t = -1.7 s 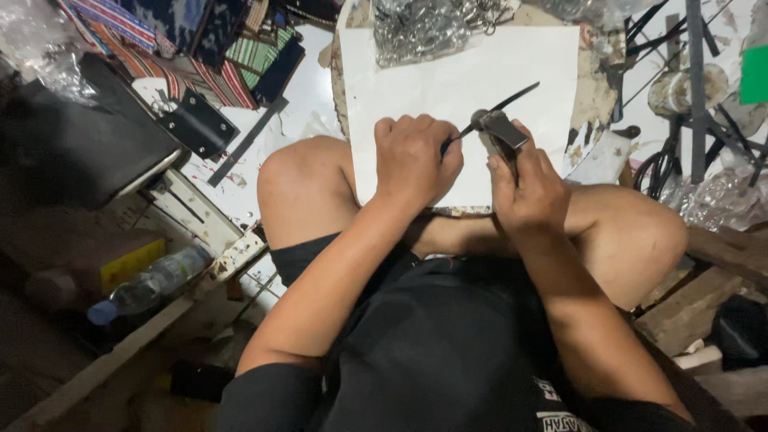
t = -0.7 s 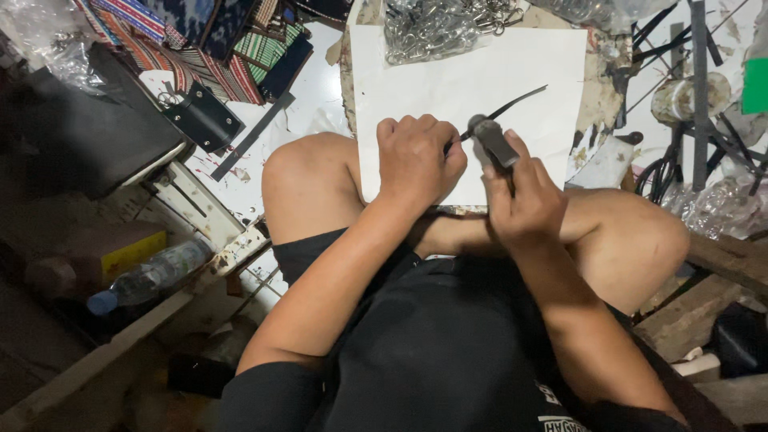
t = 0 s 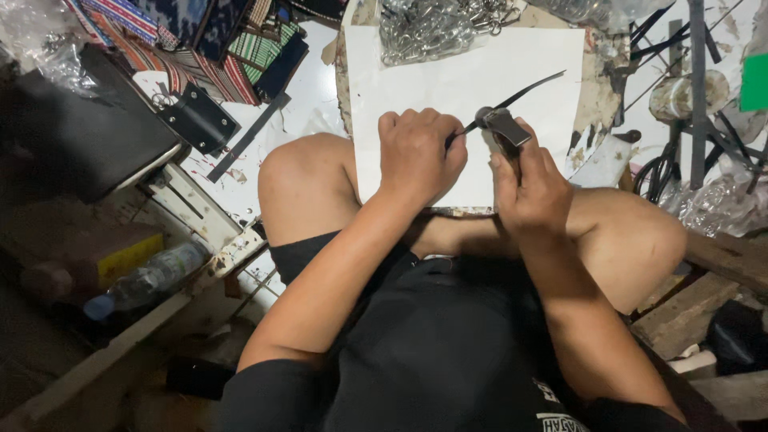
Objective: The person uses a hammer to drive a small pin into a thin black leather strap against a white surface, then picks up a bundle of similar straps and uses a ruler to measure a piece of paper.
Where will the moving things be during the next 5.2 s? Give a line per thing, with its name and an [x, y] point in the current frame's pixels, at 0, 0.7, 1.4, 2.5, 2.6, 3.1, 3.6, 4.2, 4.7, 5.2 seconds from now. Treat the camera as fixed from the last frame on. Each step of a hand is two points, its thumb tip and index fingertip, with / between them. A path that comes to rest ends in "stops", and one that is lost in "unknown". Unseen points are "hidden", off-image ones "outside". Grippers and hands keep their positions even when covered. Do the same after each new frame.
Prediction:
hammer with wooden handle: [508, 139] [497, 143] [482, 152] [501, 135] [502, 134] [497, 137] [498, 142] [478, 150] [475, 151] [471, 159]
thin black leather strap: [506, 102] [502, 104] [498, 106] [519, 94] [525, 87] [522, 88] [517, 87] [509, 92] stops
left hand: [460, 147]/[457, 145] [454, 150]/[450, 149] [447, 153]/[443, 151] [462, 141]/[458, 142] [465, 136]/[462, 139] [460, 143]/[456, 143] [449, 150]/[447, 149] [444, 154]/[439, 153] [434, 159]/[431, 157] [429, 163]/[426, 165]
right hand: [499, 159]/[519, 125] [488, 167]/[509, 132] [472, 173]/[489, 139] [493, 158]/[513, 124] [491, 156]/[511, 124] [494, 158]/[509, 124] [488, 166]/[509, 129] [470, 172]/[487, 137] [470, 176]/[487, 142] [467, 182]/[481, 148]

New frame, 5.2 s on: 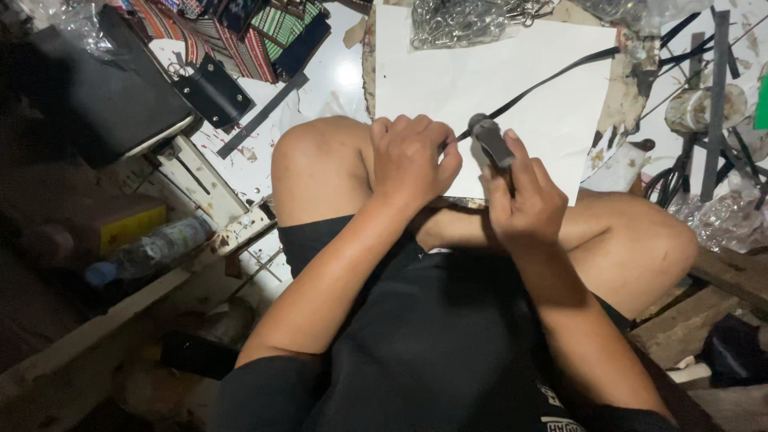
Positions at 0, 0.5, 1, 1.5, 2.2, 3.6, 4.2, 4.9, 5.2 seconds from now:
hammer with wooden handle: [496, 149] [487, 149] [483, 158] [477, 161] [469, 161] [603, 134] [580, 103] [574, 115] [574, 115]
thin black leather strap: [534, 88] [528, 84] [523, 87] [519, 86] [527, 79] [536, 93] [529, 96] [512, 132] [557, 134]
left hand: [450, 152]/[448, 153] [444, 156]/[441, 157] [441, 159]/[439, 159] [439, 159]/[437, 159] [430, 175]/[474, 100] [497, 129]/[524, 112] [503, 136]/[520, 111] [500, 130]/[500, 121] [496, 109]/[501, 94]
right hand: [490, 173]/[508, 139] [484, 175]/[499, 142] [479, 181]/[495, 149] [471, 183]/[487, 148] [474, 188]/[480, 152] [587, 156]/[612, 137] [563, 122]/[593, 96] [516, 207]/[523, 179] [598, 199]/[606, 178]

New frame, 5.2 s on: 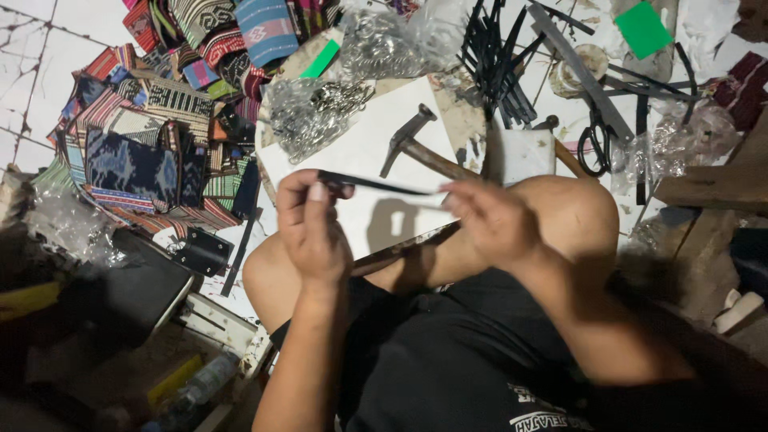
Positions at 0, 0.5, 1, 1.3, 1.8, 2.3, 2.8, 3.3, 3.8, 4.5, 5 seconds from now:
thin black leather strap: hidden outside outside outside outside outside outside outside [514, 16] hidden hidden
bundle of black leather straps: [494, 66] [494, 66] [494, 66] [494, 66] [494, 66] [494, 66] [494, 66] [494, 66] [494, 66] [489, 48] [501, 58]
left hand: [320, 196]/[322, 183] [380, 212]/[367, 196] [386, 216]/[370, 200] [383, 212]/[370, 195] [383, 214]/[370, 198] [385, 213]/[370, 200] [387, 218]/[371, 201] [384, 209]/[372, 201] [386, 217]/[372, 201] stops
right hand: [453, 211]/[446, 194] [510, 106]/[519, 84] [521, 25]/outside [533, 39]/[531, 29] [497, 29]/[492, 21] outside outside outside [521, 54]/[519, 50] [467, 61]/[518, 31] [491, 93]/[528, 47]

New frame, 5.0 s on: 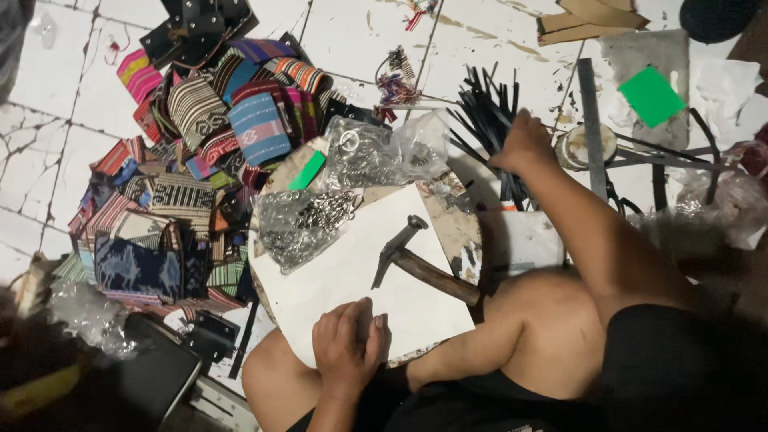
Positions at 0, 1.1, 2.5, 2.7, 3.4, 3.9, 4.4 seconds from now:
hammer with wooden handle: [420, 268] [420, 268] [420, 268] [420, 268] [415, 229] stops
bundle of black leather straps: [498, 134] [507, 136] [341, 326] [367, 316] [357, 308] [345, 336] [348, 302]
left hand: [378, 326]/[364, 308] [379, 326]/[366, 308] [356, 382]/[292, 322] [373, 347]/[342, 300] [372, 339]/[354, 304] [342, 388]/[326, 374] outside
right hand: [489, 170]/[525, 121] [503, 153]/[513, 144] [383, 348]/[358, 302] [411, 305]/[398, 281] [427, 242]/[427, 231] [398, 344]/[382, 306] [415, 293]/[403, 282]

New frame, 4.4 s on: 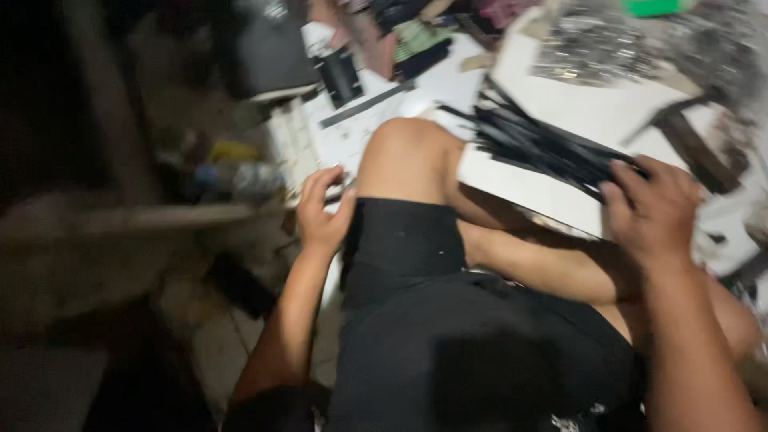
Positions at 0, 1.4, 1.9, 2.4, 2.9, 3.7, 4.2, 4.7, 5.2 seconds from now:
bundle of black leather straps: [546, 146] [559, 151] [559, 151] [559, 151] [559, 151] [561, 156] [554, 148] [574, 126] [574, 131]
metal ruler: outside outside outside outside outside outside [730, 177] [722, 157] [704, 137]
left hand: [349, 196]/[343, 176] [422, 164]/[419, 139] [429, 162]/[429, 140] [419, 157]/[416, 133] [466, 142]/[468, 122] [590, 187]/[615, 170] [583, 185]/[603, 159] [598, 166]/[612, 148] [597, 170]/[605, 164]
right hand: [609, 190]/[615, 172] outside unknown

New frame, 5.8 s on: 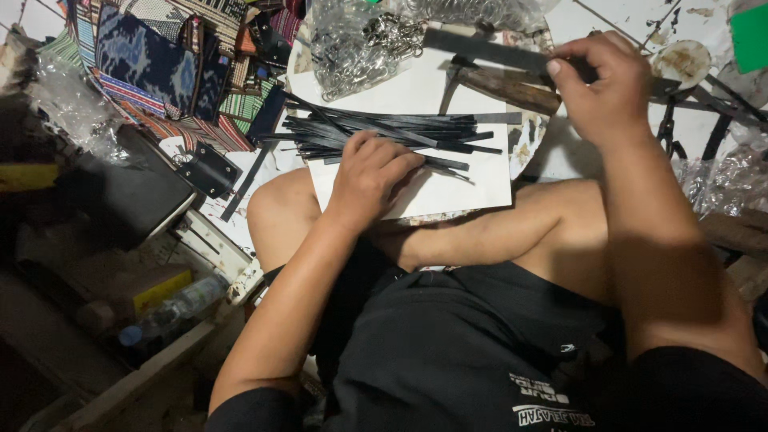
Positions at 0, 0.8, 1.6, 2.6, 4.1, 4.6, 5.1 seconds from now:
bundle of black leather straps: [384, 137] [383, 150] [393, 154] [396, 143] stops
metal ruler: [540, 64] [491, 56] stops
flat grey strip: [490, 118] [490, 118] [488, 124] [516, 145] [550, 177] stops
left hand: [421, 173]/[421, 165] [415, 168]/[411, 148] [413, 176]/[424, 150] [489, 241]/[500, 197] [246, 242]/[246, 239] [243, 298]/[239, 281] [285, 278]/[240, 256]
right hand: [556, 69]/[556, 60] [528, 72]/[531, 52] [518, 143]/[513, 112] [541, 213]/[540, 196] unknown

